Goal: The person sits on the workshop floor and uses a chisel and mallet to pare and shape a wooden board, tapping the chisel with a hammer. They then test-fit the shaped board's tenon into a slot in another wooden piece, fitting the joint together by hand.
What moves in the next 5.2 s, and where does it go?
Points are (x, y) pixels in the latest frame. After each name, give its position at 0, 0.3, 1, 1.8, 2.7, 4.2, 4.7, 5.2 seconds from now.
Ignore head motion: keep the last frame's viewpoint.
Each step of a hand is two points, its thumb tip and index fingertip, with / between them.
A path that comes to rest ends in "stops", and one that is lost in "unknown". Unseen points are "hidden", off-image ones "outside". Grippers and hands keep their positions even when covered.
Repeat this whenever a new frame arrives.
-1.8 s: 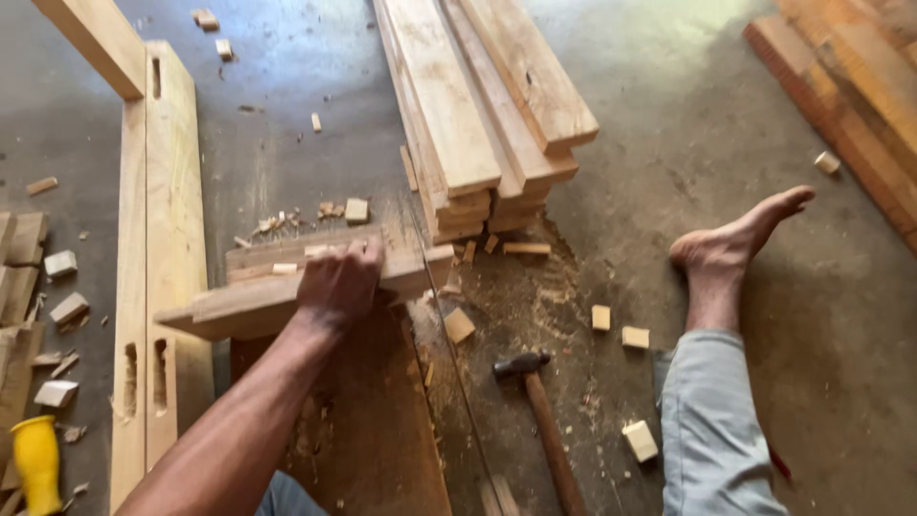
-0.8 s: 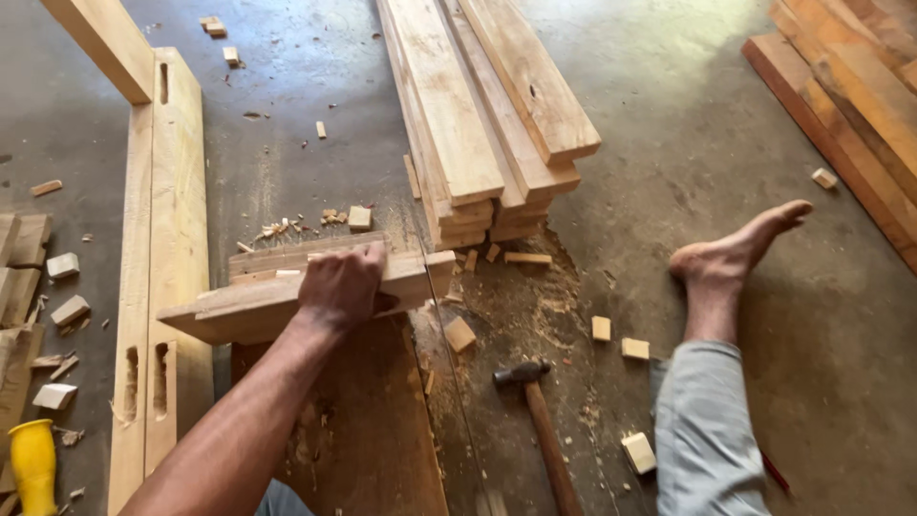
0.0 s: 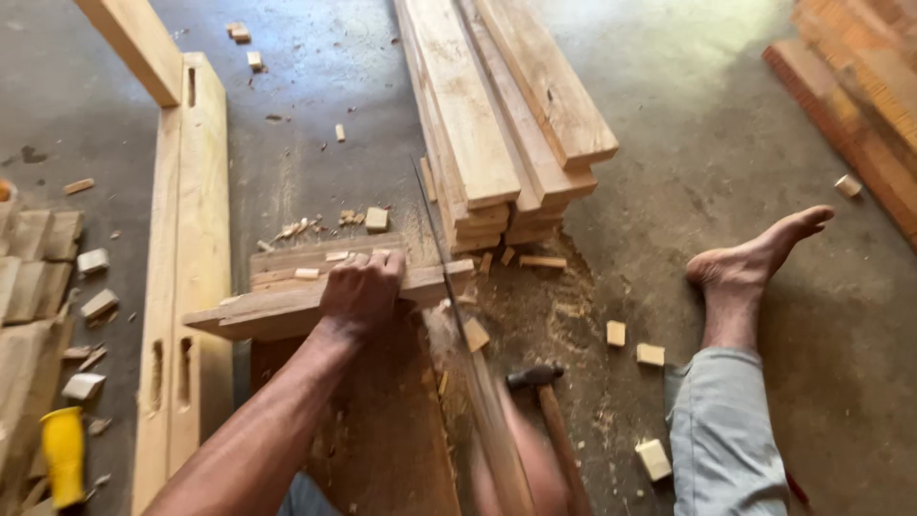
short wooden board with tenons: (327, 300) (325, 296) (325, 299) (318, 294) (316, 295) (321, 296) (328, 327) (339, 348)
hand saw with wooden handle: (460, 327) (462, 348) (479, 399) hidden (456, 381) (450, 296) (647, 428) (590, 423)
left hand: (398, 264)/(385, 269) (391, 259)/(379, 274) (380, 262)/(383, 269) (388, 268)/(380, 270) (386, 274)/(375, 267) (399, 267)/(378, 274) (401, 304)/(389, 300) (395, 339)/(406, 318)
right hand: (635, 236)/(679, 223) (692, 214)/(758, 205) (728, 202)/(824, 213) (717, 225)/(807, 226) (751, 196)/(811, 225) (569, 267)/(602, 246) (729, 207)/(821, 214) (731, 205)/(823, 213)

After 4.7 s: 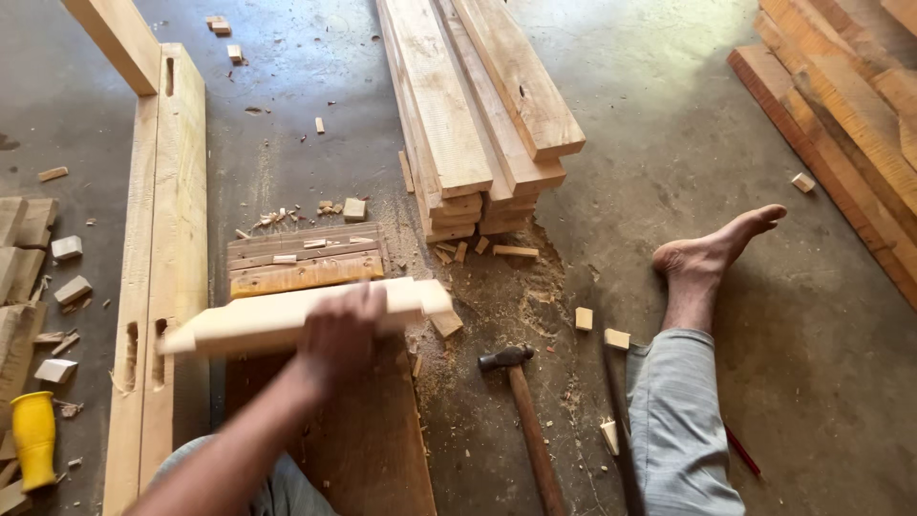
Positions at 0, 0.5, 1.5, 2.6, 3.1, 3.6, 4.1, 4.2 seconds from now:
short wooden board with tenons: (307, 318) (317, 339) (322, 291) (302, 288) stops
hand saw with wooden handle: (619, 416) (565, 412) (549, 379) (444, 356) (437, 346) (417, 275) (446, 367) (452, 387)
left hand: (380, 295)/(368, 293) (374, 331)/(385, 310) (344, 281)/(314, 263) (370, 268)/(411, 253) (372, 265)/(412, 249) (372, 272)/(387, 228) (361, 255)/(354, 269) (360, 255)/(354, 269)
right hand: (694, 203)/(778, 209) (695, 200)/(780, 209) (714, 195)/(776, 215) (688, 212)/(749, 211) (621, 259)/(667, 237) (440, 369)/(464, 320) (692, 193)/(778, 197) (706, 188)/(790, 201)

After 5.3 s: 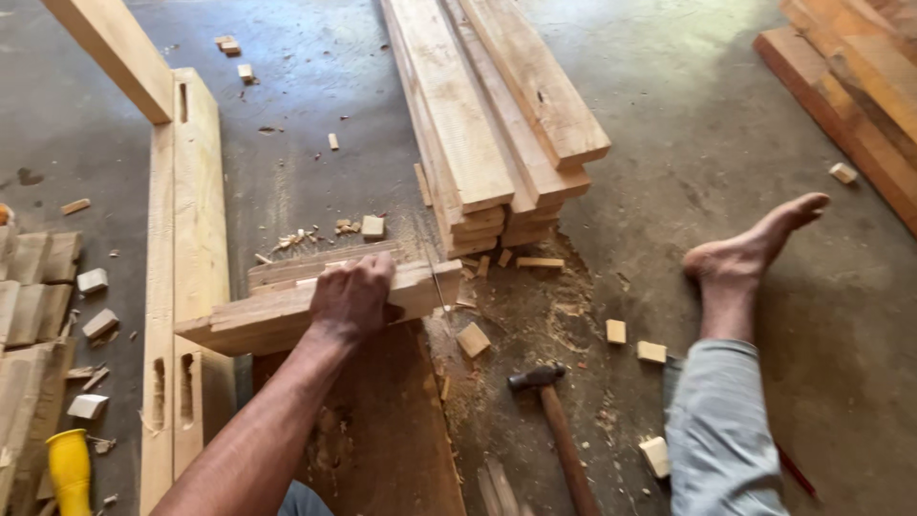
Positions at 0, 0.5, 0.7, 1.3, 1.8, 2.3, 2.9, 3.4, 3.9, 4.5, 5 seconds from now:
short wooden board with tenons: (318, 308) (320, 307) (322, 310) (321, 310) (320, 309) (318, 306) (339, 364) (317, 310) (318, 309) (324, 345) (331, 361)
hand saw with wooden handle: (456, 358) (458, 352) (469, 369) (456, 351) (463, 366) (476, 400) (574, 407) (469, 378) (438, 284) (611, 362) (739, 420)
left hand: (385, 287)/(372, 286) (394, 283)/(376, 281) (384, 267)/(378, 279) (383, 266)/(380, 277) (389, 270)/(380, 278) (395, 271)/(377, 275) (406, 350)/(403, 346) (363, 269)/(371, 272) (401, 282)/(370, 281) (388, 316)/(387, 316) (386, 345)/(393, 337)
right hand: (722, 183)/(824, 191) (718, 190)/(813, 193) (727, 198)/(818, 198) (702, 189)/(795, 196) (724, 193)/(784, 198) (717, 205)/(816, 192) (712, 195)/(819, 195) (755, 196)/(806, 221) (504, 306)/(522, 280) (717, 227)/(758, 206) (722, 221)/(794, 197)

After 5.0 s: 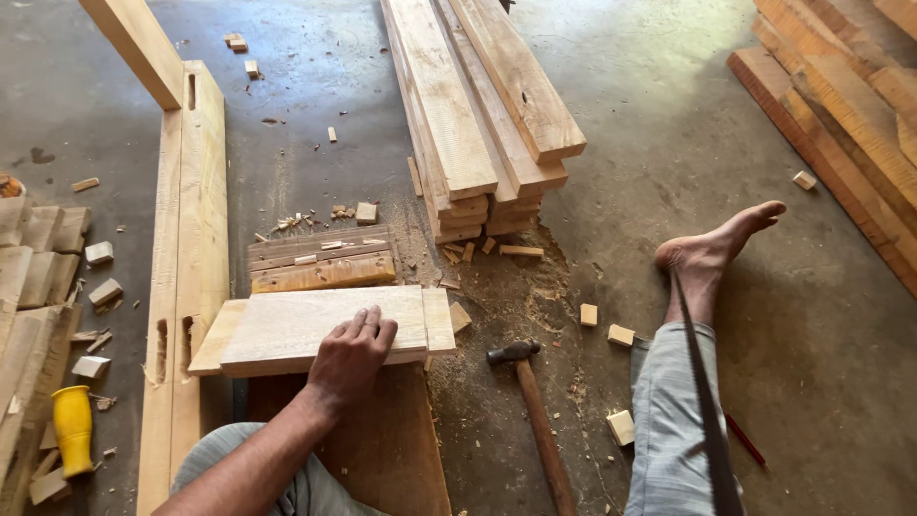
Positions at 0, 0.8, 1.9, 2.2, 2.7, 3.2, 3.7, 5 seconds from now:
short wooden board with tenons: (324, 330) (342, 334) (348, 359) (338, 364) stops
hand saw with wooden handle: (708, 409) hidden (850, 504) (850, 504) hidden hidden hidden hidden
ball-peen hammer with wooden handle: (537, 413) (537, 413) (537, 413) (537, 413) (537, 413) (551, 407) (536, 413) (389, 222)
yellow-handled chisel: hidden hidden (648, 468) (653, 467) (538, 456) (322, 214) (343, 236) (339, 213)
left hand: (375, 330)/(383, 322) (408, 348)/(382, 264) (358, 315)/(294, 279) (360, 357)/(328, 317) (493, 492)/(541, 411) (347, 193)/(339, 202) (370, 217)/(360, 227) (377, 197)/(365, 210)
right hand: (694, 221)/(759, 199) (693, 193)/(772, 190) (574, 456)/(599, 430) (602, 446)/(640, 441) (559, 445)/(575, 431) (566, 431)/(583, 425) (557, 445)/(572, 437) (486, 312)/(501, 319)

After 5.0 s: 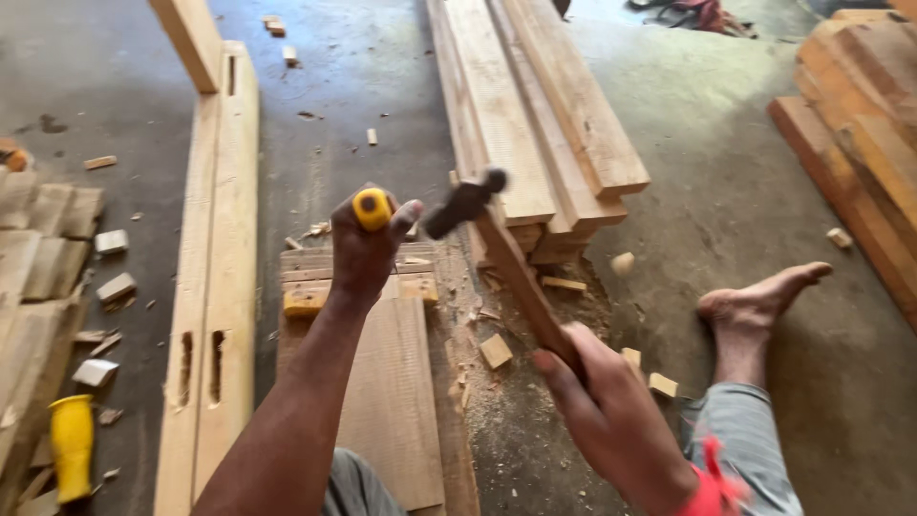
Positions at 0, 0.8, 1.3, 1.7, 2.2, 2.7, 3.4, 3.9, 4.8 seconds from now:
ball-peen hammer with wooden handle: (517, 280) (533, 326) (623, 162) (499, 261) (481, 266) (565, 355) (615, 397) (616, 399) (508, 225)
yellow-handled chisel: (377, 222) (398, 226) (398, 236) (404, 238) (405, 239) (378, 197) (427, 231) (430, 230) (417, 235)
left hand: (419, 210)/(405, 223) (435, 230)/(421, 239) (433, 239)/(417, 246) (439, 243)/(422, 252) (440, 246)/(421, 254) (387, 181)/(377, 176) (455, 246)/(448, 244) (457, 244)/(452, 243) (441, 249)/(439, 248)
right hand: (541, 354)/(551, 360) (553, 413)/(551, 417) (575, 302)/(575, 309) (524, 332)/(536, 337) (501, 317)/(512, 321) (601, 372)/(626, 376) (718, 268)/(810, 267) (733, 260)/(775, 265) (535, 330)/(550, 338)

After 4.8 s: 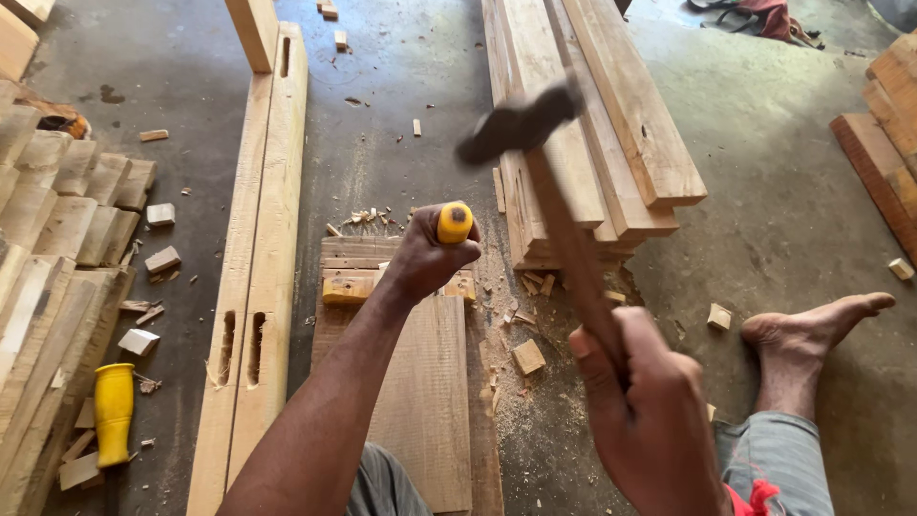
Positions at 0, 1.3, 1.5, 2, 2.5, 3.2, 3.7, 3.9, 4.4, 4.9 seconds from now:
short wooden board with tenons: (420, 404) (420, 404) (420, 404) (418, 379) (400, 316) (393, 353) (394, 353) (391, 362) (414, 379) (414, 379)
ball-peen hammer with wooden handle: (563, 229) (571, 429) (564, 467) (562, 454) (562, 454) (562, 454) (562, 454) (562, 454) (562, 454) (769, 142)
yellow-handled chisel: (454, 229) (426, 211) (415, 236) (251, 335) outside outside (351, 252) (417, 230) (427, 234) (440, 233)
left hand: (478, 246)/(476, 245) (458, 220)/(451, 219) (450, 245)/(441, 247) (287, 285)/(254, 293) outside (62, 416)/(27, 449) (394, 244)/(377, 247) (448, 232)/(440, 228) (450, 246)/(444, 246) (467, 245)/(456, 248)
right hand: (578, 338)/(590, 348) (779, 276)/(785, 291) (778, 278)/(799, 287) (441, 372)/(447, 365) (443, 301)/(423, 268) (369, 398)/(423, 325) (386, 413)/(434, 336) (391, 425)/(436, 351) (795, 277)/(855, 301) (592, 281)/(594, 283)

